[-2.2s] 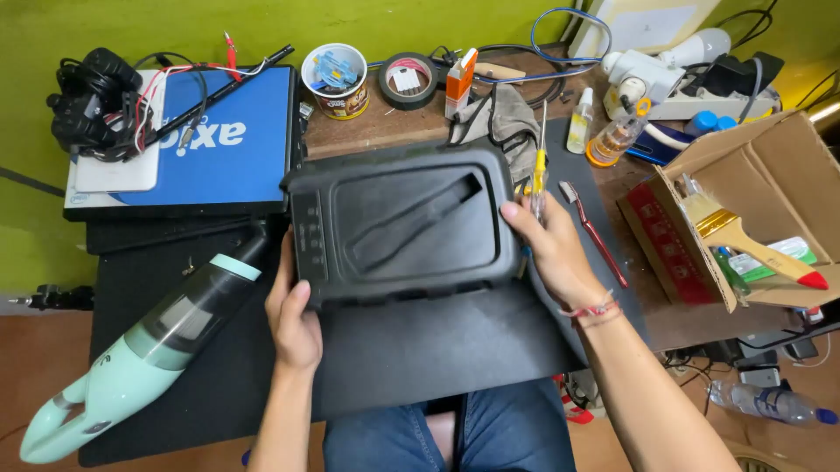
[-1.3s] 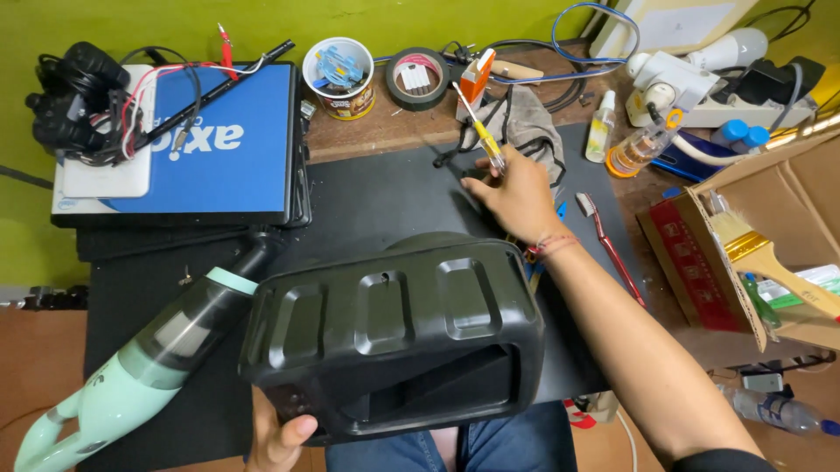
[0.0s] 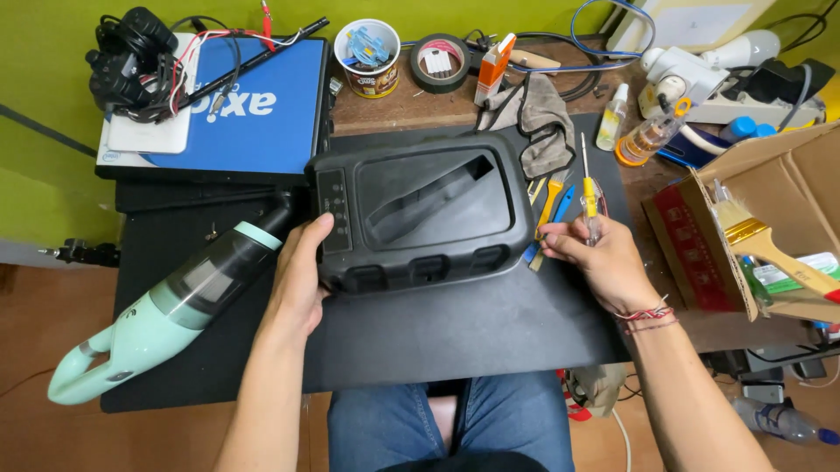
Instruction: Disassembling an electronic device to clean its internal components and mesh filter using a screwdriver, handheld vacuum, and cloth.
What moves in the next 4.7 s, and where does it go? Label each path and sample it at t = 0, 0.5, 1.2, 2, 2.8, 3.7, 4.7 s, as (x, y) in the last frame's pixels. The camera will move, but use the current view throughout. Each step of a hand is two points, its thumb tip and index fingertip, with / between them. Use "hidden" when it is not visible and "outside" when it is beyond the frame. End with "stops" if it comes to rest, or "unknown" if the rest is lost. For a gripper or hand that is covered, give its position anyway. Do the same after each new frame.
black portable speaker: (420, 210) (434, 175) stops
yellow screwdriver: (589, 194) (492, 281) (429, 304) (437, 309) (438, 303) (360, 273) hidden
small dark screw: hidden hidden (369, 299) (383, 298) (385, 285) hidden hidden
left hand: (335, 208)/(324, 215) (319, 241)/(317, 235) (366, 302)/(372, 300) (377, 302)/(383, 293) (391, 298)/(392, 283) (320, 269)/(319, 267) (299, 230)/(324, 239)
right hand: (546, 238)/(578, 241) (456, 301)/(461, 287) (425, 324)/(452, 331) (445, 318)/(459, 323) (449, 316)/(449, 307) (379, 265)/(404, 288) (351, 246)/(357, 259)

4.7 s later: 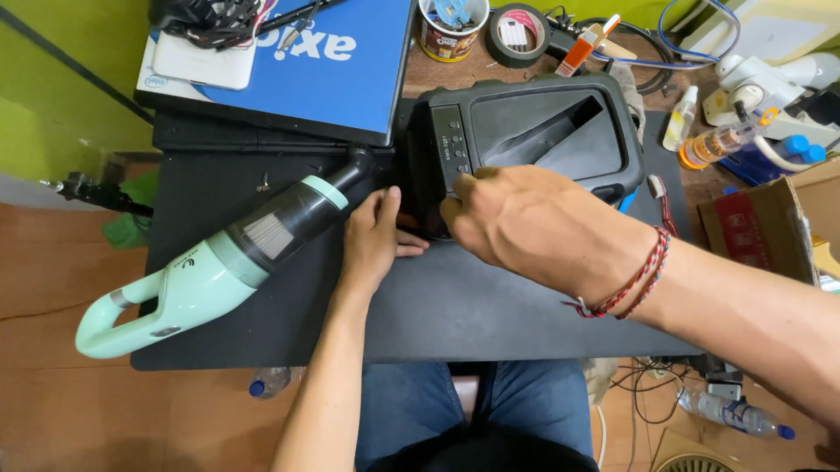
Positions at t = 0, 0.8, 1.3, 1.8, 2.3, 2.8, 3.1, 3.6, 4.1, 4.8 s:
left hand: (395, 188)/(410, 201) (421, 203)/(425, 197) (425, 201)/(426, 210) (421, 205)/(418, 203) (426, 204)/(421, 202) (424, 205)/(417, 199) stops
right hand: (481, 209)/(482, 224) (457, 199)/(463, 212) (462, 197)/(460, 208) (455, 198)/(497, 218) (467, 196)/(495, 225) (444, 207)/(486, 222) (445, 203)/(482, 226) (462, 209)/(486, 224) (458, 199)/(471, 213) (455, 207)/(482, 222)

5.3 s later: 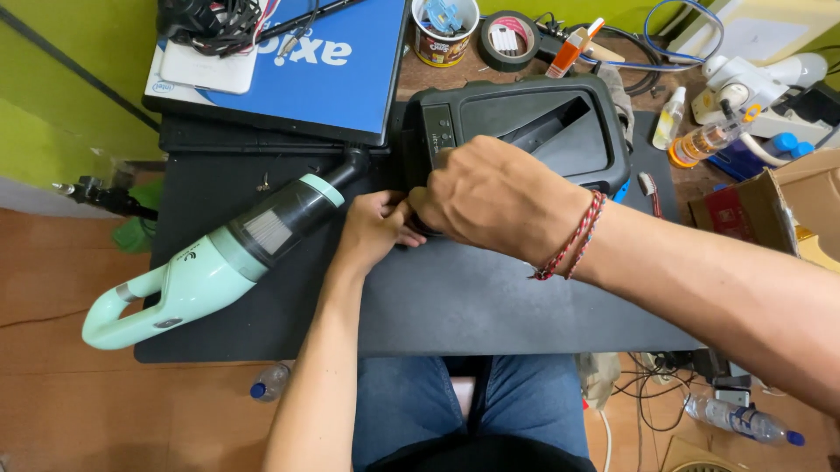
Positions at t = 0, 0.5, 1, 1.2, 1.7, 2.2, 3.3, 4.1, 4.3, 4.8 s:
right hand: (446, 203)/(476, 222) (448, 202)/(468, 224) (425, 204)/(460, 226) (438, 200)/(470, 214) (447, 198)/(468, 211) (430, 198)/(458, 213) (445, 207)/(469, 221) (442, 207)/(468, 215) (443, 206)/(471, 219) (448, 199)/(473, 216)

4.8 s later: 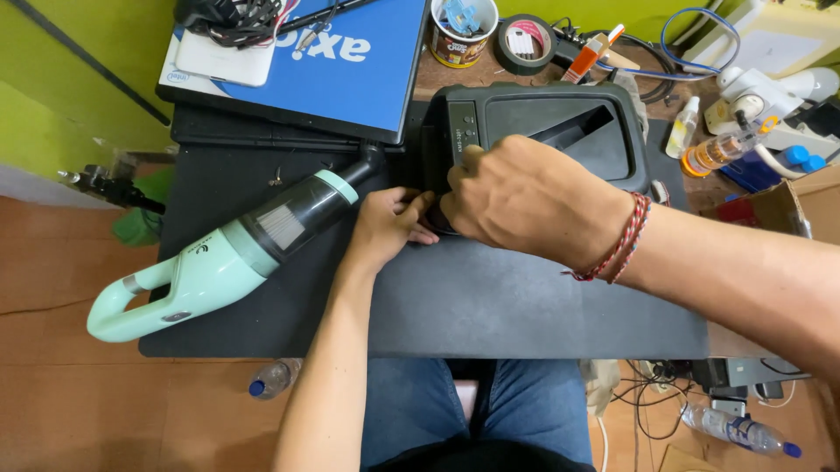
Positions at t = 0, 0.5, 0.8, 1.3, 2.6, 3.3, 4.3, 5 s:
yellow screwdriver: hidden hidden hidden hidden hidden hidden (586, 242) (515, 261)
left hand: (435, 197)/(431, 197) (434, 199)/(430, 198) (436, 199)/(432, 198) (433, 199)/(432, 197) (438, 199)/(436, 199) (440, 201)/(436, 199) (444, 188)/(436, 165) (336, 237)/(301, 201)
right hand: (473, 199)/(497, 216) (458, 194)/(488, 214) (477, 192)/(498, 209) (475, 198)/(503, 216) (471, 204)/(501, 222) (471, 194)/(490, 211) (618, 246)/(618, 274) (524, 273)/(529, 263)

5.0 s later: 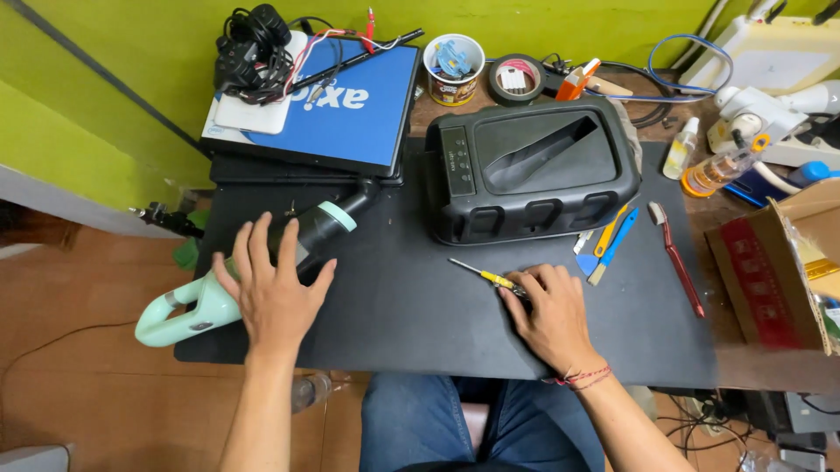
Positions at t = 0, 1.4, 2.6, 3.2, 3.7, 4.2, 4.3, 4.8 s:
yellow screwdriver: (493, 278) (483, 275) (460, 276) stops
mint green handheld vacuum: (256, 269) (262, 273) (256, 287) (251, 288) (261, 270) (270, 264) stops
left hand: (327, 256)/(293, 226) (288, 301)/(257, 245) (252, 310)/(254, 260) (242, 295)/(236, 282) (245, 251)/(231, 270) (245, 249)/(237, 268) (248, 248)/(239, 268) (201, 248)/(221, 271)
right hand: (502, 289)/(507, 281) (490, 289)/(494, 278) (340, 309)/(325, 285) (315, 307)/(306, 283) (314, 294)/(319, 280) (323, 233)/(324, 219) (314, 230)/(316, 215) (320, 223)/(319, 216)

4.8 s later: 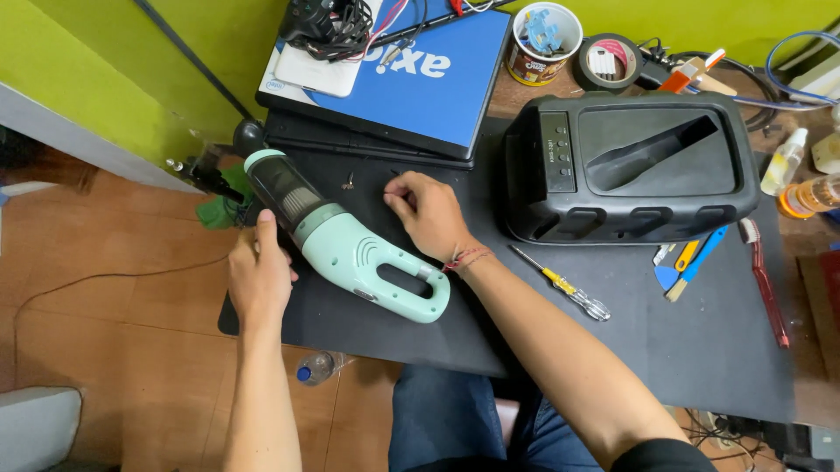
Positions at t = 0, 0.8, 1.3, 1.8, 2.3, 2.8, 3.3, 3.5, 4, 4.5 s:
yellow screwdriver: (559, 282) (559, 282) (591, 272) (621, 287) (622, 287) (661, 295) (726, 306) (796, 268) (750, 232) hidden
small dark screw: (386, 195) (556, 277) (554, 255) (561, 269) (560, 268) (576, 287) (649, 281) (701, 244) hidden hidden
left hand: (264, 216)/(278, 242) (551, 290)/(558, 271) (544, 262)/(551, 251) (550, 271)/(558, 260) (548, 272)/(558, 262) (563, 286)/(574, 280) (651, 308)/(643, 283) (629, 283)/(621, 269) (613, 271)/(604, 249) (611, 266)/(604, 252)
right hand: (389, 201)/(388, 193) (551, 278)/(548, 272) (597, 288)/(599, 277) (627, 298)/(624, 287) (627, 298)/(626, 288) (667, 302)/(658, 292) (732, 316)/(717, 301) (798, 283)/(787, 265) (759, 236)/(745, 227) (716, 228)/(707, 232)

